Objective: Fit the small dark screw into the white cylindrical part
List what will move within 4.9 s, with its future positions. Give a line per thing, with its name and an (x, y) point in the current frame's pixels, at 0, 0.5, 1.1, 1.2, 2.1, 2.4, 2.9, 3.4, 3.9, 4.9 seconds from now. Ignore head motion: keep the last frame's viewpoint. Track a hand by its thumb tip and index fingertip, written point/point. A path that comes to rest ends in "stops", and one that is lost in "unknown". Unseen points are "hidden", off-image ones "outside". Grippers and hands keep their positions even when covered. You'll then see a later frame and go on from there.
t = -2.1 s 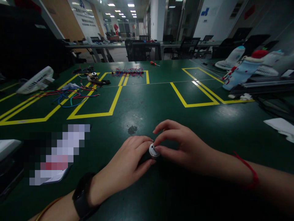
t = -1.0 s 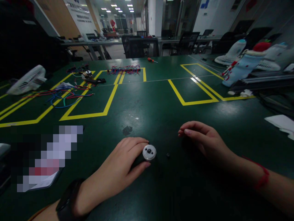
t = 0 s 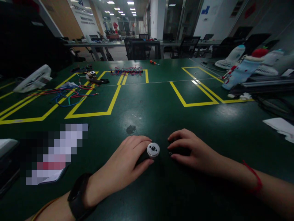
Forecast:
small dark screw: (170, 153) (153, 148) (154, 149) (154, 149) (154, 149) (154, 148) (170, 150) (170, 153) (170, 153) (160, 146)
right hand: (175, 157)/(169, 152) (157, 150)/(154, 147) (173, 141)/(171, 144) (179, 136)/(179, 141) (174, 149)/(170, 148) (159, 153)/(155, 146) (174, 151)/(171, 148) (177, 148)/(174, 146) (184, 132)/(184, 134) (164, 150)/(160, 147)

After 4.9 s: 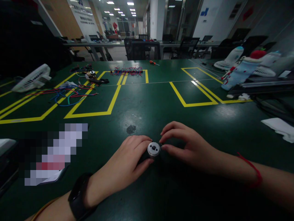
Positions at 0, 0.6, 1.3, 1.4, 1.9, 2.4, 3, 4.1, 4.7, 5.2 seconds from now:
small dark screw: (161, 146) (155, 148) (155, 148) (155, 148) (155, 148) (156, 144) (170, 153) (170, 153) (154, 147) (154, 148)
right hand: (165, 150)/(161, 146) (171, 142)/(168, 142) (188, 132)/(187, 133) (188, 132)/(187, 133) (176, 142)/(175, 142) (160, 147)/(157, 145) (175, 157)/(170, 154) (174, 156)/(170, 152) (158, 152)/(154, 148) (186, 131)/(186, 134)

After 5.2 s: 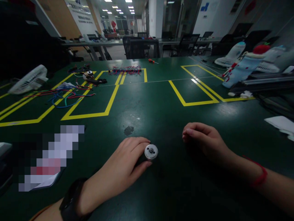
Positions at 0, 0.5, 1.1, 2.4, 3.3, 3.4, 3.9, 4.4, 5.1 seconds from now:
small dark screw: (152, 150) (152, 150) (152, 150) (152, 150) (152, 150) (152, 150) (161, 149) (151, 150) (151, 151)
right hand: (185, 132)/(184, 135) (186, 132)/(185, 135) (162, 151)/(158, 147) (176, 153)/(172, 149) (183, 130)/(183, 131) (181, 136)/(179, 135) (165, 154)/(159, 148) (157, 156)/(149, 150) (182, 138)/(179, 137)

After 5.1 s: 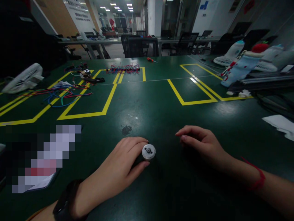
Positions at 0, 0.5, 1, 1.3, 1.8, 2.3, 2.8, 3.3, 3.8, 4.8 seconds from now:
small dark screw: (149, 150) (149, 150) (149, 150) (150, 148) (167, 152) (168, 154) (168, 154) (168, 154) (164, 149) (150, 150)
right hand: (181, 137)/(178, 136) (181, 137)/(177, 135) (175, 136)/(172, 136) (154, 151)/(149, 147) (170, 153)/(167, 152) (177, 147)/(173, 144) (185, 129)/(184, 130) (184, 130)/(182, 130) (167, 152)/(164, 150) (179, 136)/(177, 138)

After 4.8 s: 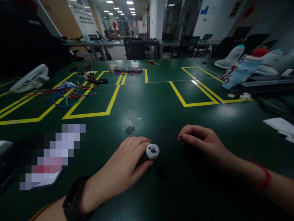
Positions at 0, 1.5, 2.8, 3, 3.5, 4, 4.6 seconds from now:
small dark screw: (153, 150) (153, 150) (169, 155) (169, 155) (169, 155) (153, 149) (153, 150)
right hand: (182, 136)/(180, 138) (155, 156)/(150, 151) (189, 127)/(189, 128) (189, 127)/(188, 129) (174, 159)/(168, 154) (155, 153)/(151, 148) (184, 132)/(182, 135)

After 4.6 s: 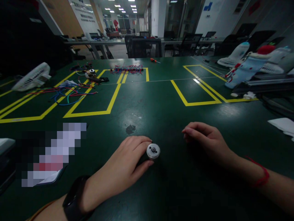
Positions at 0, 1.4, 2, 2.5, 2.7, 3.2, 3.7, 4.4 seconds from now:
small dark screw: (153, 150) (152, 148) (169, 153) (169, 153) (169, 153) (169, 153) (159, 144) (152, 150)
right hand: (185, 131)/(183, 135) (157, 149)/(155, 147) (173, 155)/(170, 153) (190, 127)/(189, 128) (184, 133)/(184, 133) (181, 139)/(180, 140) (162, 149)/(160, 145) (153, 155)/(151, 151)

